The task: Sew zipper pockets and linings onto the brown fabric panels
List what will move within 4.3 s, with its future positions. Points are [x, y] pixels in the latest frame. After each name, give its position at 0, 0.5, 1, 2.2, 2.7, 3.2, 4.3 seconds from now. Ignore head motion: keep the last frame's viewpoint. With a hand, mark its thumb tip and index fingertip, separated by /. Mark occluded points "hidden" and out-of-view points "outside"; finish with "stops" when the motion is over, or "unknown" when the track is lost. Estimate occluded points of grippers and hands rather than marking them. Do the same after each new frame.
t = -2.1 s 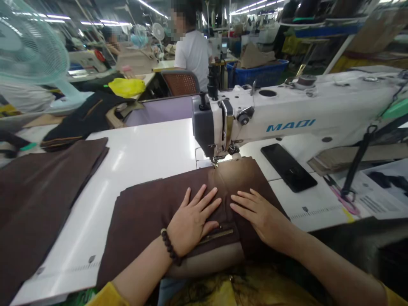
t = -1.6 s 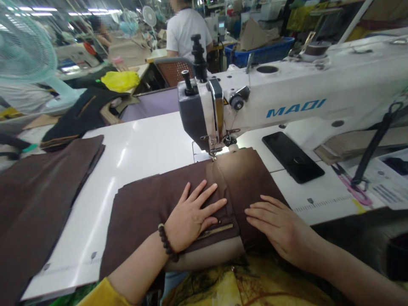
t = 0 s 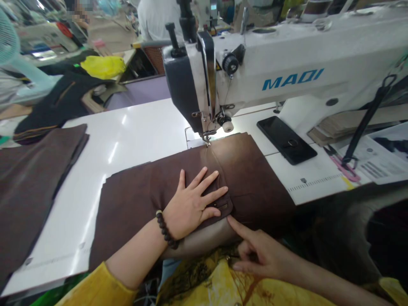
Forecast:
left hand: [222, 212]/[227, 189] [219, 213]/[233, 204] [221, 217]/[227, 190] [220, 192]/[217, 169] [220, 191]/[216, 167] [222, 188]/[215, 166] [223, 200]/[221, 179]
right hand: [234, 268]/[224, 217] [243, 261]/[225, 228] [243, 227]/[231, 215] unknown

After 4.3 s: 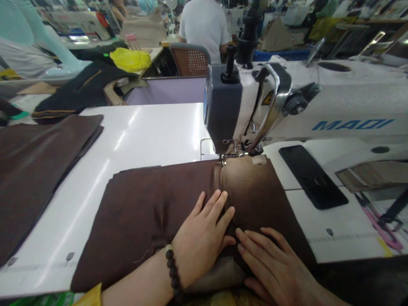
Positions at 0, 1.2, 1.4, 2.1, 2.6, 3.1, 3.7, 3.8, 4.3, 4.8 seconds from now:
brown fabric panel with zipper pocket and lining: [194, 221] [199, 214] [199, 210] [198, 196] [197, 186] [197, 180] [197, 180] [198, 180] [198, 175] [198, 175]
left hand: [235, 237]/[234, 209] [230, 217]/[230, 195] [228, 210]/[229, 190] [222, 195]/[227, 182] [221, 181]/[225, 174] [219, 173]/[219, 174] [219, 174]/[220, 173] [219, 174]/[221, 174] [218, 169]/[219, 170] [217, 171]/[220, 175]
right hand: [242, 275]/[237, 251] [237, 251]/[232, 229] [235, 242]/[231, 222] [233, 213]/[227, 198] [232, 199]/[224, 185] [231, 188]/[223, 177] [231, 188]/[224, 176] [231, 188]/[224, 176] [230, 182]/[223, 172] [232, 183]/[224, 174]

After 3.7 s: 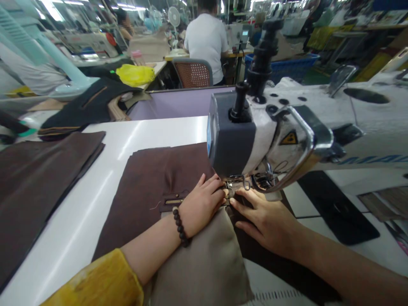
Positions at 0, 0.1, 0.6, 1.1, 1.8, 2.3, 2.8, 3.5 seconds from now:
brown fabric panel with zipper pocket and lining: [201, 206] [202, 206] [202, 200] [202, 200] [202, 192] [202, 190] [203, 190] [226, 254]
left hand: [225, 198]/[227, 197] [225, 199]/[227, 197] [224, 192]/[225, 193] [223, 196]/[227, 199] [222, 187]/[226, 191] [221, 184]/[227, 187] [219, 182]/[226, 184] [240, 220]/[233, 196]
right hand: [240, 217]/[231, 201] [239, 217]/[231, 201] [239, 209]/[230, 195] [241, 211]/[231, 198] [241, 206]/[233, 193] [240, 204]/[234, 190] [240, 202]/[233, 187] [250, 205]/[238, 195]

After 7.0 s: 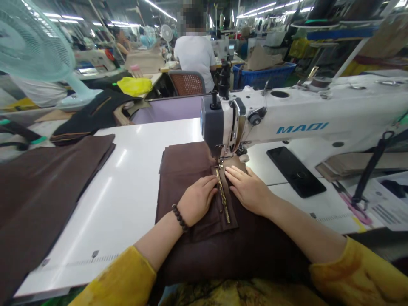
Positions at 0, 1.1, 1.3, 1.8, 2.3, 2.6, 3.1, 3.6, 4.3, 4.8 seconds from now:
brown fabric panel with zipper pocket and lining: [214, 217] [211, 213] [210, 214] [210, 206] [212, 215] stops
pink thread snips on a coiled cord: [352, 206] [352, 206] [352, 206] [352, 196] [343, 197] [342, 206] [308, 211] [241, 176] [236, 188] [241, 209]
left hand: [216, 188]/[220, 180] [223, 197]/[227, 183] [223, 197]/[227, 183] [224, 196]/[227, 183] [223, 197]/[226, 185] [223, 197]/[226, 185] [223, 197]/[224, 184] [223, 197]/[224, 184] [224, 198]/[225, 189] [227, 203]/[225, 187]
right hand: [233, 185]/[225, 173] [250, 244]/[238, 243] [253, 216]/[242, 211] [363, 188]/[353, 186] [351, 202]/[339, 190] [356, 220]/[341, 208] [321, 218]/[306, 207] [246, 180]/[236, 173] [242, 193]/[234, 185] [249, 219]/[237, 205]

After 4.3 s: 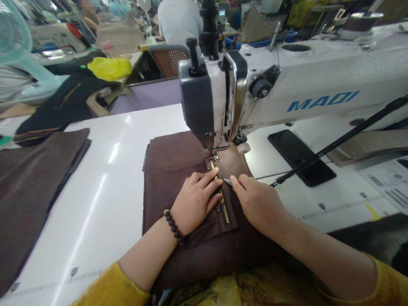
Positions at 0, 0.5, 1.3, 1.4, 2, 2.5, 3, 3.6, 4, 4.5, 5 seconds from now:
pink thread snips on a coiled cord: [235, 184] [241, 209] [238, 206] [240, 209] [237, 199] [246, 232] [312, 191] [330, 197] stops
left hand: [221, 195]/[222, 184] [225, 201]/[222, 182] [225, 202]/[225, 189] [226, 202]/[226, 190] [225, 202]/[225, 188] [227, 207]/[227, 188] [231, 217]/[228, 188] [176, 203]/[181, 184] [146, 254]/[140, 235] [141, 257]/[160, 242] [221, 194]/[225, 183]
right hand: [242, 188]/[232, 179] [251, 219]/[237, 203] [249, 214]/[236, 200] [253, 224]/[238, 206] [247, 206]/[235, 194] [265, 243]/[241, 224] [308, 204]/[301, 189] [249, 244]/[230, 232] [248, 247]/[230, 231] [248, 242]/[228, 229] [250, 241]/[227, 226]

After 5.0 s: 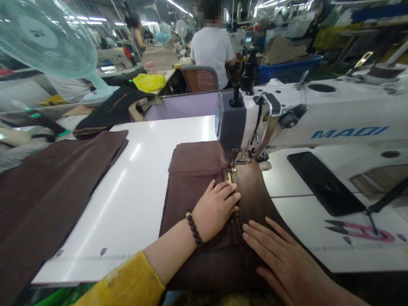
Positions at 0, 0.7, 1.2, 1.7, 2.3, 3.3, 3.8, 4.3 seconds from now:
brown fabric panel with zipper pocket and lining: [220, 223] [220, 218] [225, 220] [223, 214] [221, 201] [222, 178] [221, 177] [220, 181]
left hand: [237, 205]/[241, 196] [235, 198]/[240, 189] [230, 241]/[245, 228] [231, 221]/[242, 213] [226, 197]/[235, 193] [224, 172]/[228, 176] [223, 170]/[227, 175] [224, 172]/[228, 170]
right hand: [263, 260]/[241, 238] [260, 240]/[244, 227] [267, 244]/[246, 230] unknown

